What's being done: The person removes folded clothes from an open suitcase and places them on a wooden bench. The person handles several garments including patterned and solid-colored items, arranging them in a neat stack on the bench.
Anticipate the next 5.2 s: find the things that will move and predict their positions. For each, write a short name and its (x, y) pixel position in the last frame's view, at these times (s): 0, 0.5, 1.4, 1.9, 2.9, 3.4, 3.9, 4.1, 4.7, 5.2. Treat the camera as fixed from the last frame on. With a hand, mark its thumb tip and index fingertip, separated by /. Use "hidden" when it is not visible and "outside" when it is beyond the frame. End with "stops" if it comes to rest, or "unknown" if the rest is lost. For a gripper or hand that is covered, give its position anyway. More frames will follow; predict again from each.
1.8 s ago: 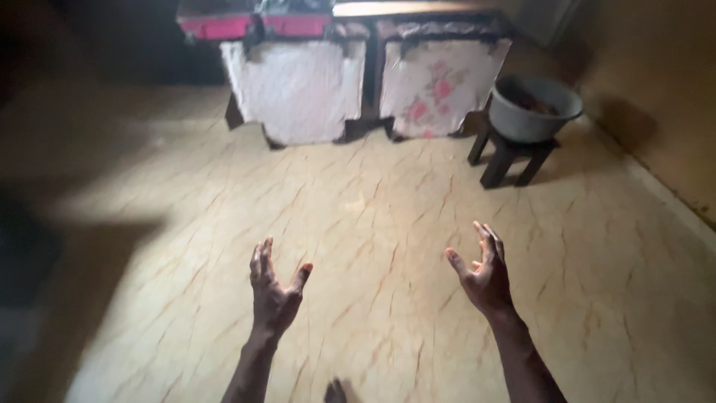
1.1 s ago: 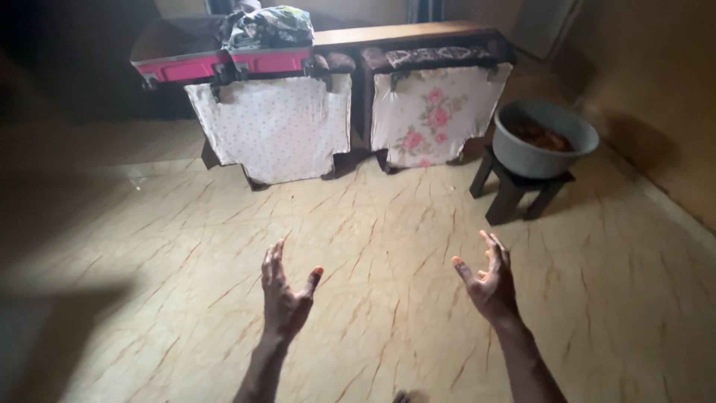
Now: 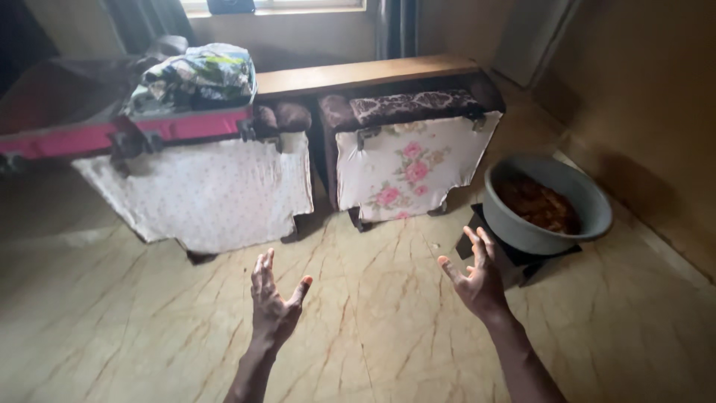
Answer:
green patterned garment: (196, 82) (196, 82) (196, 82) (196, 82) (196, 82) (196, 82) (185, 88) (184, 88) (191, 86) (194, 63)
left hand: (310, 279)/(268, 249) (317, 216)/(278, 194) (333, 137)/(299, 124) (310, 102)/(279, 88) (233, 98)/(193, 100) (188, 81)/(165, 115) (178, 65)/(150, 101) (180, 73)/(150, 103) (188, 101)/(186, 116) (173, 89)/(185, 83)
right hand: (440, 260)/(467, 226) (428, 201)/(450, 174) (415, 113)/(425, 92) (388, 83)/(400, 66) (281, 62)/(277, 46) (241, 51)/(238, 36) (199, 64)/(203, 56) (200, 65)/(199, 66) (217, 58)/(207, 54) (231, 47)/(212, 23)

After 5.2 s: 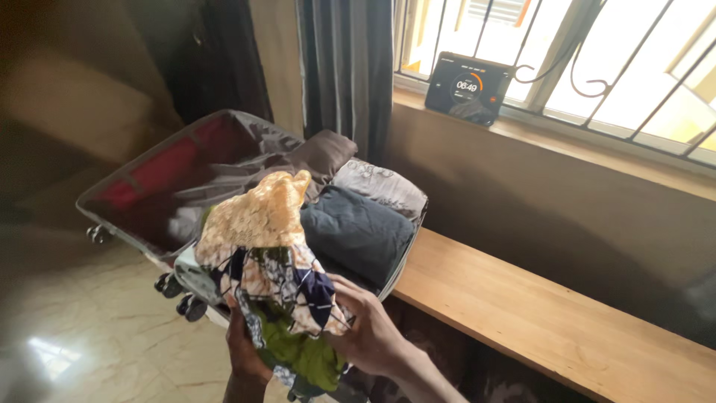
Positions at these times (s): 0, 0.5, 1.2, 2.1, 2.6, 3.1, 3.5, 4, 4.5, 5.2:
green patterned garment: (277, 280) (410, 260) (473, 285) (476, 282) (479, 284) (469, 288) stops
folded slate-blue garment: (356, 233) (356, 233) (356, 233) (356, 233) (356, 233) (356, 233) (356, 233) (356, 233) (356, 233) (345, 223)
left hand: (231, 299)/(264, 282) (369, 241)/(372, 237) (471, 256)/(465, 246) (467, 346)/(456, 271) (465, 348)/(459, 269) (452, 357)/(424, 295) (341, 370)/(306, 339) (322, 340)/(287, 317) (311, 241)/(295, 244) (311, 222)/(314, 226)
right hand: (318, 332)/(302, 289) (449, 305)/(461, 267) (506, 299)/(500, 292) (466, 289)/(476, 267) (466, 289)/(475, 268) (462, 288)/(472, 266) (454, 285)/(463, 264) (442, 275)/(455, 242) (389, 234)/(419, 215) (372, 235)/(394, 217)

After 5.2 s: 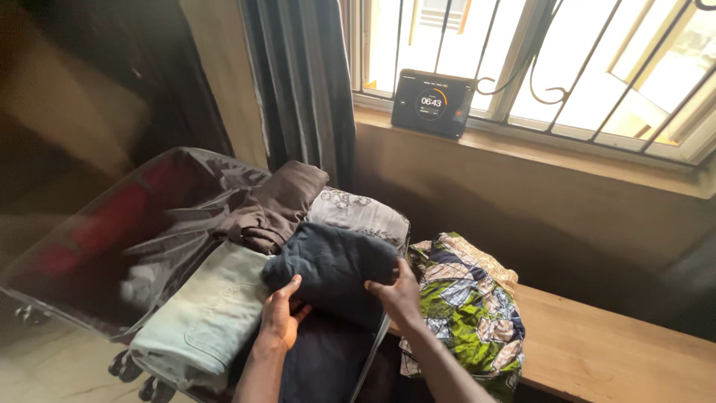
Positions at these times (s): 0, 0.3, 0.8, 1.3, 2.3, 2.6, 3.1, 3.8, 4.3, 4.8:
folded slate-blue garment: (333, 272) (324, 275) (340, 283) (440, 302) (585, 329) (579, 331) (583, 333) (555, 316) stops
left hand: (296, 278)/(299, 278) (299, 280)/(300, 276) (310, 285)/(319, 270) (407, 274)/(421, 267) (601, 356)/(542, 315) (595, 377)/(563, 322) (602, 381)/(574, 333) outside/(560, 369) (477, 400)/(448, 358) outside/(416, 370)
right hand: (367, 284)/(386, 258) (370, 315)/(365, 288) (378, 310)/(401, 285) (514, 349)/(511, 308) (640, 375)/(649, 366) (617, 377)/(635, 379) (618, 384)/(657, 370) (612, 382)/(649, 371) outside/(660, 400) outside/(572, 390)

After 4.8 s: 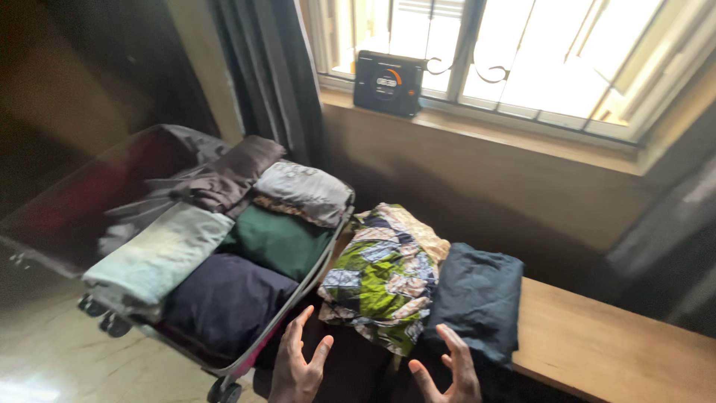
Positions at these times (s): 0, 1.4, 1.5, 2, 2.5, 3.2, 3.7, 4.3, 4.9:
folded light-wash jeans: (159, 255) (159, 255) (159, 249) (162, 251) (162, 250) (202, 262) (350, 265) (573, 322) (588, 331)
left hand: (329, 337)/(310, 304) (110, 268)/(73, 278) (108, 259)/(73, 268) (114, 260)/(95, 265) (96, 259)/(112, 266) (118, 265)/(174, 263) (314, 277)/(320, 247) (547, 334)/(535, 294) (568, 343)/(539, 294)
right hand: (413, 365)/(444, 328) (187, 246)/(215, 244) (185, 244)/(216, 242) (170, 245)/(178, 248) (143, 254)/(161, 246) (215, 265)/(208, 260) (372, 282)/(381, 260) (608, 343)/(610, 323) (615, 340)/(633, 329)

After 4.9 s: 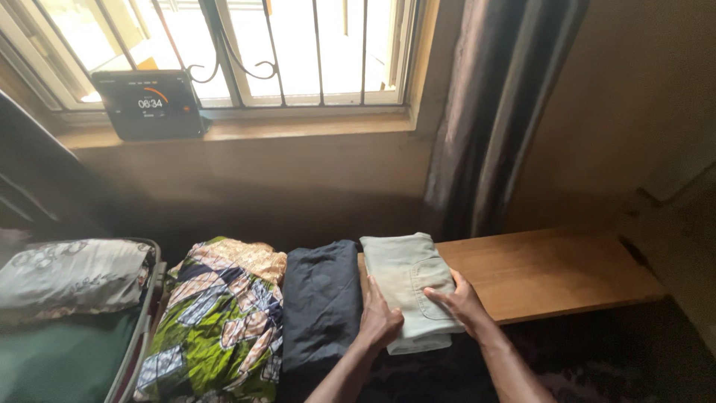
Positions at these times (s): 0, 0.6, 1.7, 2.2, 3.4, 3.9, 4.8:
folded light-wash jeans: (409, 289) (407, 286) (379, 288) stops
left hand: (397, 310)/(365, 276) (421, 361)/(412, 307) (293, 348)/(268, 312) outside/(133, 378) outside outside outside
right hand: (425, 291)/(437, 270) (416, 285)/(435, 250) (379, 304)/(391, 281) (291, 355)/(302, 329) outside outside outside

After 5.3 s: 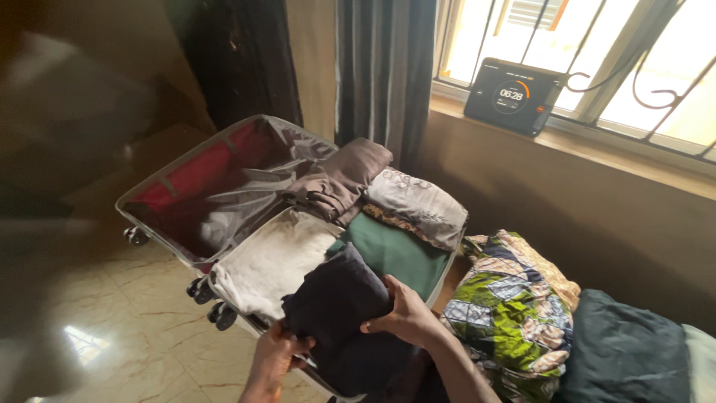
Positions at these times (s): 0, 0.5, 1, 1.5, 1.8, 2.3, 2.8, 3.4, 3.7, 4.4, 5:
folded dark navy garment: (345, 316) (401, 311) (492, 340) (569, 375) (568, 385) (560, 396) outside outside outside outside outside
left hand: (311, 343)/(301, 323) (369, 334)/(342, 293) (515, 346)/(507, 318) outside outside (567, 383)/(554, 347) outside/(602, 389) outside outside outside outside
right hand: (363, 329)/(373, 291) (431, 344)/(435, 308) (550, 353)/(582, 314) outside/(616, 369) outside/(605, 379) outside/(614, 377) outside outside outside outside outside

